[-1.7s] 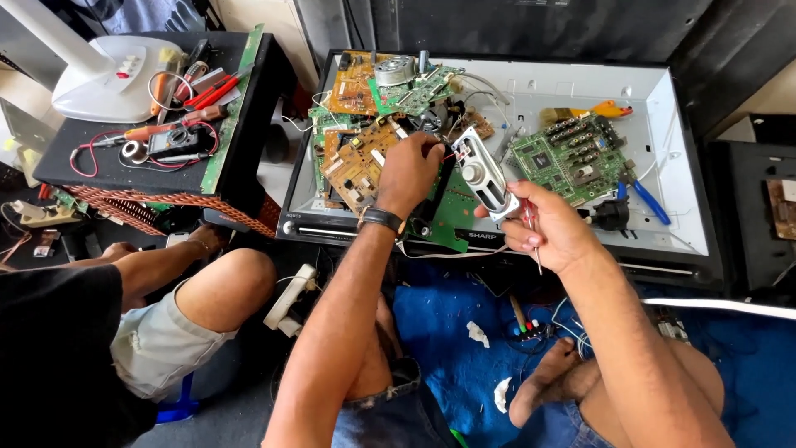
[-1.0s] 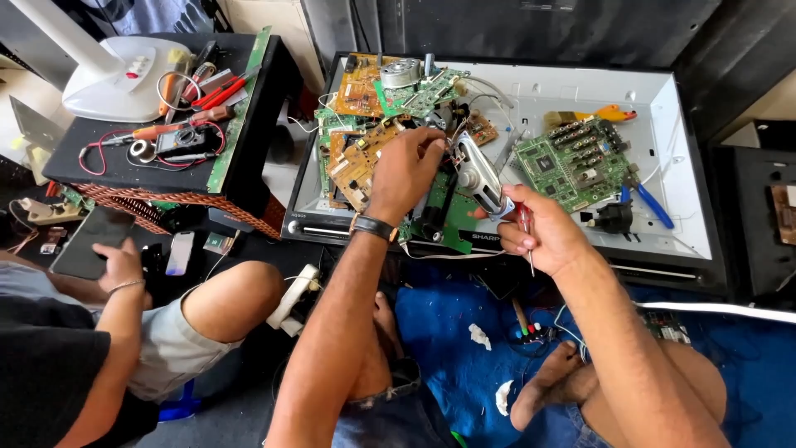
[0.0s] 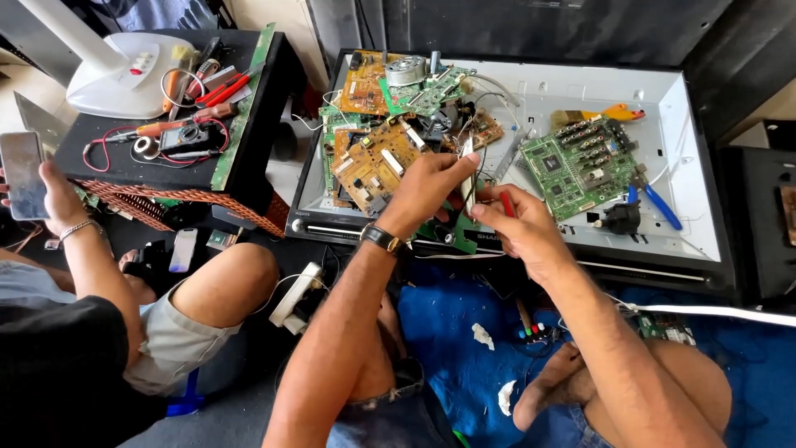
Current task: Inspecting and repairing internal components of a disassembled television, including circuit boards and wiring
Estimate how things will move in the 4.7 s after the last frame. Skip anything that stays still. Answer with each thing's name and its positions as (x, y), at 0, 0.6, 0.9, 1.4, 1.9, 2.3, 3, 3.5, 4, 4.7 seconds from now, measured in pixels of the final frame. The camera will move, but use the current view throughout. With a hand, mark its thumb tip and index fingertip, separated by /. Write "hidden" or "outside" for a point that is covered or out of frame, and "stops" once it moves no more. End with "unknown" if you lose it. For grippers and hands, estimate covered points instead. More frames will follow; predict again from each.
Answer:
oval silver-framed speaker: (469, 178) (467, 202) (463, 201) (447, 187) (442, 182) (439, 176) (445, 184) (446, 185) (446, 182) (425, 169)
red-handled screwdriver: (509, 209) (512, 194) (518, 191) (522, 190) (505, 204) (496, 220) (504, 192) (497, 190) (495, 196) (538, 194)
short white wire: hidden (477, 171) (479, 187) (495, 212) (482, 223) (473, 234) (476, 182) (475, 180) (477, 180) (478, 208)
left hand: (476, 155)/(464, 187) (477, 177)/(464, 203) (474, 178)/(465, 202) (459, 158)/(464, 176) (450, 145)/(457, 174) (444, 138)/(452, 171) (455, 151)/(463, 170) (458, 153)/(464, 171) (454, 149)/(460, 175) (429, 131)/(440, 166)
right hand: (476, 209)/(479, 199) (489, 185)/(491, 194) (498, 183)/(497, 190) (501, 194)/(499, 198) (486, 218)/(486, 220) (476, 237)/(479, 237) (467, 195)/(473, 181) (475, 196)/(475, 186) (467, 198)/(469, 198) (507, 195)/(507, 198)

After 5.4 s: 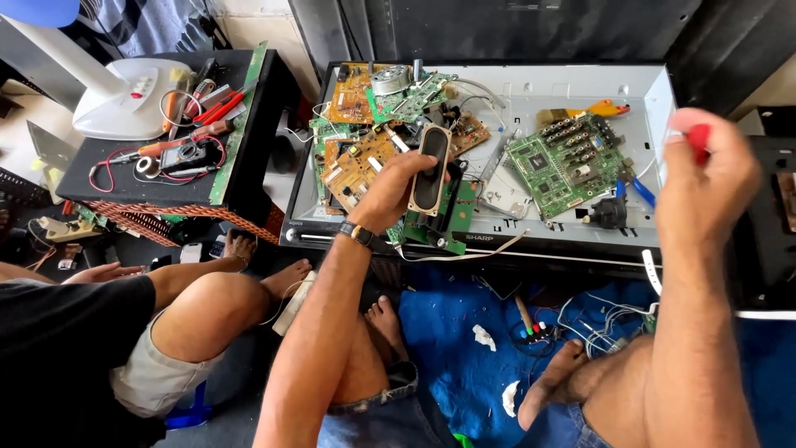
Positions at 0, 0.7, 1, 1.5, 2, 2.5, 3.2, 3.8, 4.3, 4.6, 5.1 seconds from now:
oval silver-framed speaker: (429, 169) (427, 171) (429, 174) (429, 170) (429, 169) (431, 172) (431, 171) (431, 168) (441, 145) stops
red-handled screwdriver: (696, 139) (511, 191) (485, 197) (471, 190) (478, 188) (476, 188) (477, 188) (487, 190) (526, 167) (510, 177) (519, 184)
left hand: (427, 160)/(442, 163) (413, 134)/(450, 159) (412, 128)/(454, 158) (412, 126)/(453, 155) (412, 126)/(456, 154) (416, 126)/(456, 156) (416, 125)/(456, 157) (414, 129)/(451, 153) (427, 136)/(436, 148) (430, 136)/(432, 152) (431, 137)/(430, 153)
right hand: (675, 143)/(676, 119) (499, 196)/(499, 173) (477, 201)/(472, 182) (470, 196)/(461, 179) (478, 192)/(469, 177) (475, 193)/(466, 176) (476, 191)/(469, 176) (484, 191)/(475, 184) (523, 170)/(518, 154) (504, 182)/(500, 168) (512, 180)/(507, 174)

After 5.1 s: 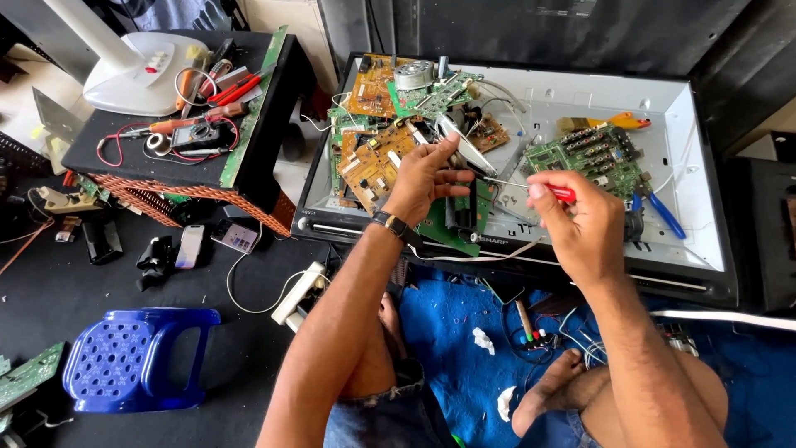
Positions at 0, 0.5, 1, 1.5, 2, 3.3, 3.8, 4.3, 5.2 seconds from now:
oval silver-framed speaker: (465, 147) (471, 153) (469, 155) (475, 161) (486, 165) (516, 164) (520, 167) (521, 163) (495, 164)
red-handled screwdriver: (542, 190) (530, 184) (520, 205) (506, 200) (508, 178) (546, 196) (553, 199) (562, 203) (530, 215)
black plastic speaker bracket: (461, 205) (461, 205) (461, 205) (461, 205) (461, 205) (461, 205) (501, 201) (500, 171) (492, 164)
left hand: (452, 135)/(447, 152) (468, 144)/(453, 156) (466, 142)/(452, 156) (478, 149)/(457, 154) (489, 158)/(471, 161) (451, 179)/(432, 185) (462, 175)/(453, 185) (475, 171)/(463, 173) (476, 160)/(477, 153)
right hand: (535, 186)/(530, 179) (527, 185)/(521, 172) (515, 202)/(514, 192) (503, 196)/(497, 176) (508, 188)/(502, 163) (527, 195)/(531, 188) (529, 190)/(536, 181) (534, 189)/(544, 175) (499, 208)/(505, 178)

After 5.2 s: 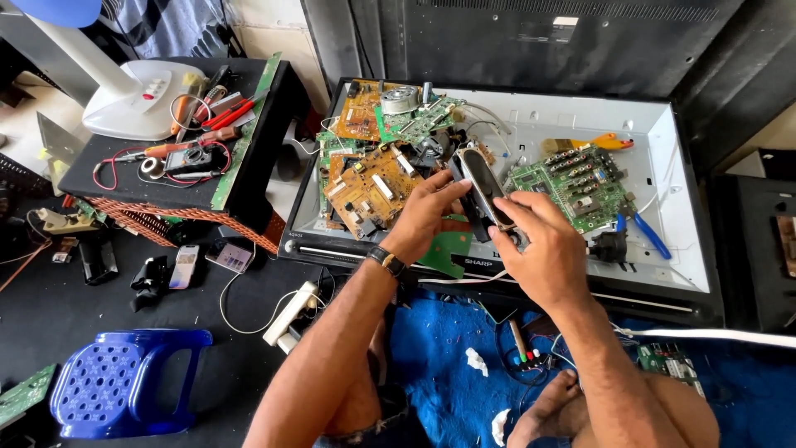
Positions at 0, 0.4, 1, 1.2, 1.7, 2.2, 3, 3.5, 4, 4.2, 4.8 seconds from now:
oval silver-framed speaker: (486, 187) (480, 192) (478, 192) (478, 190) (477, 195) (477, 202) (486, 216) (489, 217) (497, 201) (509, 190) (506, 213)
red-handled screwdriver: (522, 236) (527, 237) hidden hidden hidden hidden (545, 204) (534, 224) (524, 240) (524, 233) (513, 238)
black plastic speaker bracket: (471, 199) (466, 203) (464, 207) (464, 205) (462, 201) (465, 204) (487, 212) (491, 217) (485, 203) (495, 193) (502, 200)
left hand: (468, 182)/(470, 175) (460, 178)/(460, 172) (461, 180)/(466, 174) (461, 181)/(466, 171) (457, 173)/(462, 168) (464, 178)/(463, 167) (473, 190)/(474, 180) (477, 190)/(479, 177) (478, 180)/(470, 170) (488, 184)/(482, 197) (494, 202)/(492, 202)
right hand: (492, 230)/(497, 201) (492, 242)/(489, 204) (506, 216)/(512, 201) (497, 222)/(500, 209) (499, 226)/(502, 212) (502, 233)/(508, 221) (537, 222)/(539, 188) (505, 228)/(505, 215) (516, 209)/(507, 208) (521, 202)/(510, 205) (500, 205)/(508, 206)

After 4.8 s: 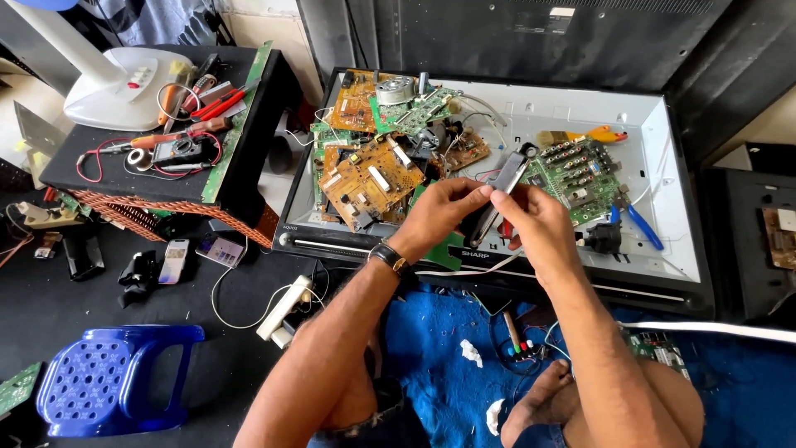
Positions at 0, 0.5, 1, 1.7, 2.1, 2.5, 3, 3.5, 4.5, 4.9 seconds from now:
oval silver-framed speaker: (501, 203) (501, 205) (498, 198) (464, 226) (462, 243) stops
red-handled screwdriver: (507, 229) (510, 237) (513, 221) (488, 243) (512, 211) (527, 218) (518, 201) (508, 206) (498, 212) (474, 238)
black plastic speaker bracket: (500, 187) (488, 181) (470, 176) (438, 169) (438, 171) (442, 174) (453, 181) (457, 188) (457, 185) (463, 189)
left hand: (488, 192)/(487, 193) (470, 171)/(475, 188) (441, 160)/(465, 182) (436, 172)/(430, 181) (436, 177)/(428, 184) (439, 180)/(431, 186) (441, 172)/(435, 188) (448, 179)/(443, 189) (442, 174)/(444, 186) (441, 176)/(445, 184)
right hand: (494, 196)/(503, 197) (496, 198)/(500, 205) (514, 190)/(507, 196) (470, 216)/(468, 210) (513, 195)/(501, 188) (532, 183)/(523, 211) (512, 201)/(503, 189) (507, 204)/(499, 197) (494, 209)/(485, 203) (460, 235)/(452, 230)

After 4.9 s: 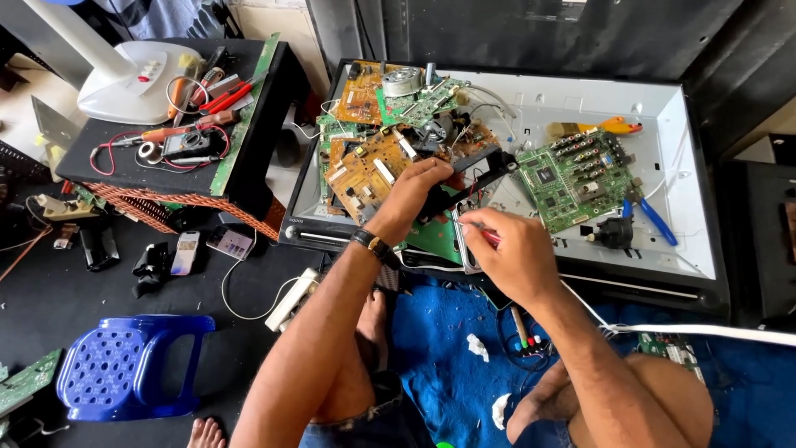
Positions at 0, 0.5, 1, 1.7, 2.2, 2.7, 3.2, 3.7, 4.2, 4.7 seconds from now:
red-handled screwdriver: (483, 231) (480, 231) (489, 220) (482, 226) (483, 208) (472, 224) (470, 224) (544, 192) (539, 200) (536, 198)
black plastic speaker bracket: (471, 180) (473, 182) (473, 184) (473, 182) (469, 190) (472, 196) (473, 196) (467, 191) stops
left hand: (448, 167)/(453, 176) (451, 171)/(458, 178) (451, 175)/(456, 182) (449, 174)/(453, 183) (448, 172)/(456, 186) (426, 151)/(462, 196) (427, 148)/(462, 195) (431, 150)/(457, 188) (439, 154)/(457, 193) (454, 180)/(451, 197)
right hand: (468, 229)/(459, 223) (467, 225)/(460, 222) (480, 217)/(478, 213) (475, 223)/(471, 216) (485, 214)/(478, 203) (464, 221)/(456, 212) (463, 219)/(455, 209) (537, 192)/(532, 183) (532, 197)/(527, 188) (530, 200)/(527, 190)

